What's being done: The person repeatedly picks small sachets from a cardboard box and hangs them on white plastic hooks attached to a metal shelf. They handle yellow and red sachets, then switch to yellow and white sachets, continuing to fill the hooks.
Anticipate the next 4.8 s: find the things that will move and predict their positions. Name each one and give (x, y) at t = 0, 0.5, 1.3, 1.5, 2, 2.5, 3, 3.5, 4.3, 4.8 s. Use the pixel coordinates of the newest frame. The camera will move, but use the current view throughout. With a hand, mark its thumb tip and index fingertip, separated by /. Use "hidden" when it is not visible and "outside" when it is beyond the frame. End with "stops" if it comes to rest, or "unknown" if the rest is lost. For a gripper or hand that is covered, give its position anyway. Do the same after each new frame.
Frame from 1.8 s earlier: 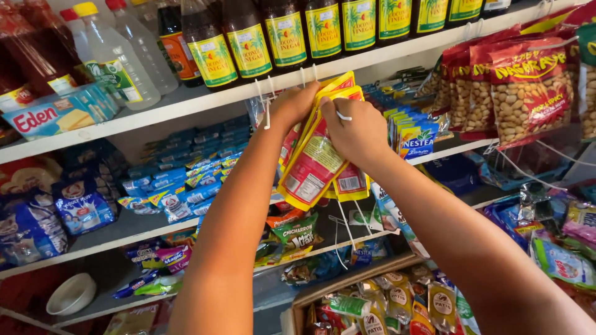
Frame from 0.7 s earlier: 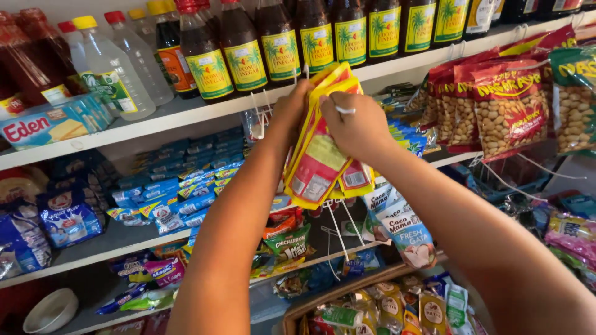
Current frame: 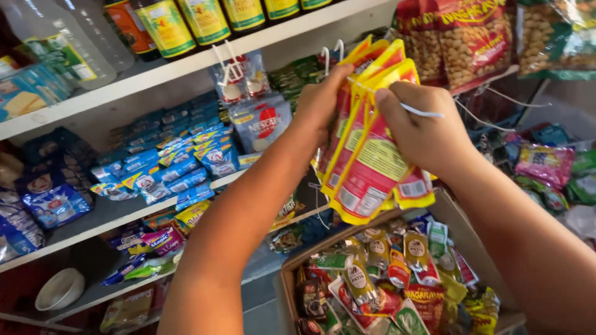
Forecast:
bunch of yellow and red sachets on a white hook: (372, 140) (483, 186) (479, 177) (466, 164) (448, 159) (448, 162) (441, 170) (445, 158) (441, 140) (454, 144)
left hand: (347, 67)/(354, 87) (457, 117)/(459, 126) (450, 136)/(448, 153) (437, 125)/(432, 130) (421, 120)/(412, 127) (420, 117)/(409, 115) (402, 134)/(398, 131) (420, 122)/(404, 122) (444, 159)/(437, 143) (460, 179)/(460, 167)
right hand: (380, 95)/(398, 118) (513, 155)/(533, 178) (496, 149)/(509, 160) (481, 134)/(490, 145) (461, 122)/(467, 132) (451, 126)/(453, 129) (451, 129)/(454, 135) (451, 134)/(460, 142) (455, 150)/(458, 142) (485, 174)/(498, 170)

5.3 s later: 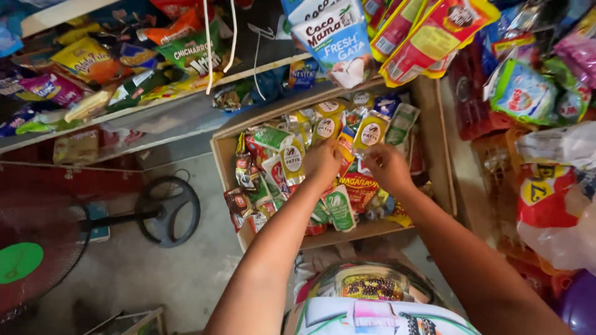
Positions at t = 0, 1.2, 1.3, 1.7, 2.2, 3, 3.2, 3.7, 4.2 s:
yellow and white patis sachet: (292, 160) (292, 160) (276, 157) (285, 156) (289, 176) outside outside outside outside
orange and red sauce sachet with blue top: (346, 149) (342, 169) (342, 166) (324, 190) (317, 202) stops
left hand: (339, 148)/(337, 146) (325, 187)/(321, 178) (305, 172)/(292, 163) (308, 173)/(282, 152) (285, 188)/(302, 179) outside unknown
right hand: (368, 158)/(370, 155) (344, 170)/(342, 166) (342, 169)/(340, 164) (330, 174)/(330, 165) (307, 148)/(299, 145) unknown

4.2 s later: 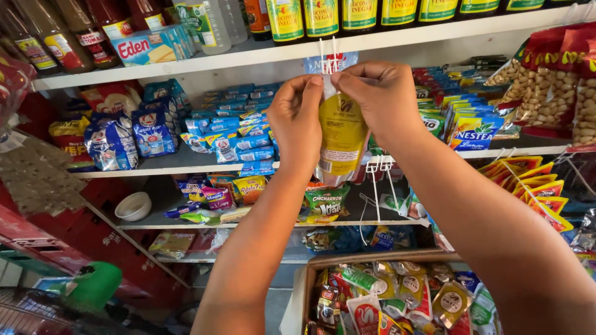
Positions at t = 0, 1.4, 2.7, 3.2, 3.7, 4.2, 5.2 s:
yellow and white patis sachet: (341, 128) (344, 112) hidden hidden hidden hidden hidden
yellow and white patis sachet: (412, 288) (412, 288) (412, 288) (412, 288) (412, 288) (419, 286) (447, 292)
left hand: (317, 81)/(319, 82) (324, 91)/(318, 87) (330, 147)/(325, 139) (409, 284)/(413, 277) (422, 320)/(426, 299) (421, 320)/(420, 301) (436, 305)/(428, 304)
right hand: (337, 75)/(337, 82) (338, 74)/(345, 75) (382, 140)/(383, 146) (423, 271)/(420, 265) (430, 323)/(425, 320) (431, 333)/(425, 331) (444, 280)/(439, 277)

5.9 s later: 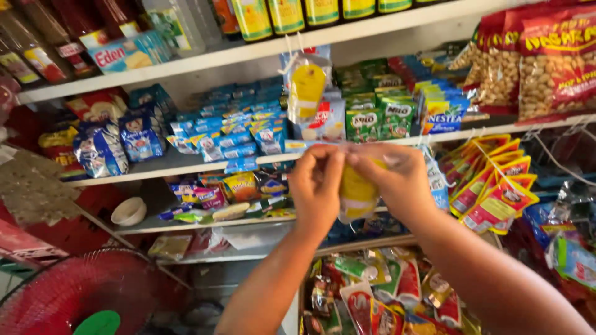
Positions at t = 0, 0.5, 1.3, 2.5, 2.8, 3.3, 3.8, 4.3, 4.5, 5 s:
yellow and white patis sachet: (359, 183) (295, 119) (293, 111) (287, 115) (286, 118) (276, 123) (283, 123) (288, 97) (294, 95) (297, 99)
left hand: (340, 157)/(341, 155) (269, 78)/(276, 79) (268, 66)/(273, 63) (260, 70)/(264, 76) (260, 70)/(264, 77) (252, 78)/(260, 81) (263, 83)/(267, 83) (280, 95)/(274, 91) (285, 91)/(279, 88) (284, 130)/(274, 128)
right hand: (355, 159)/(351, 151) (286, 77)/(288, 78) (282, 63)/(281, 62) (276, 75)/(277, 74) (273, 73)/(275, 78) (270, 82)/(274, 85) (275, 82)/(278, 85) (292, 70)/(298, 74) (304, 79)/(310, 83) (338, 114)/(339, 118)

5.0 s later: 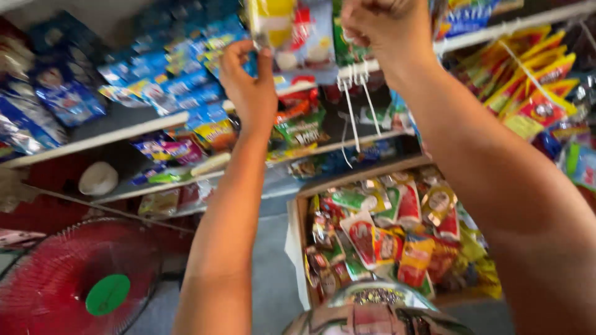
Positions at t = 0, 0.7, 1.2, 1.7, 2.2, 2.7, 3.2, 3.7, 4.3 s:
yellow and white patis sachet: (439, 204) (439, 204) (432, 182) (442, 189) (442, 213) (426, 198) (352, 118) (283, 13) (285, 9)
left hand: (268, 52)/(253, 50) (409, 214)/(409, 206) (431, 213)/(433, 195) (434, 209)/(431, 185) (443, 232)/(426, 210) (418, 219)/(405, 197) (316, 72)/(313, 67) outside outside
right hand: (348, 13)/(348, 20) (417, 207)/(414, 207) (438, 223)/(435, 217) (443, 224)/(436, 221) (443, 206)/(434, 203) (421, 191)/(415, 188) (350, 84)/(344, 80) outside outside

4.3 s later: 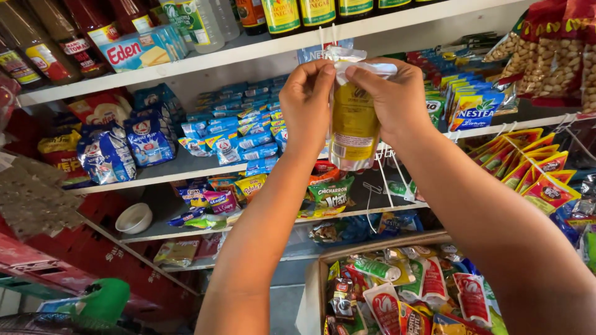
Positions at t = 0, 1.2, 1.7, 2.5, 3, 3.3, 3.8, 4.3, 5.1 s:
yellow and white patis sachet: (356, 116) (341, 88) (341, 82) stops
yellow and white patis sachet: (488, 311) (488, 311) (488, 311) (488, 311) (488, 311) (492, 298) (453, 273) (442, 261) (352, 128)
left hand: (331, 70)/(331, 67) (341, 110)/(332, 90) (469, 232)/(477, 226) (466, 300)/(469, 287) (477, 322)/(479, 301) (484, 311)/(478, 297) (450, 277)/(445, 281) (426, 244)/(429, 247) (335, 79)/(335, 90)
right hand: (352, 70)/(354, 68) (361, 98)/(362, 101) (445, 210)/(443, 210) (486, 317)/(485, 314) (477, 314)/(486, 321) (484, 311)/(490, 314) (458, 302)/(465, 300) (441, 240)/(435, 236) (344, 86)/(340, 80)

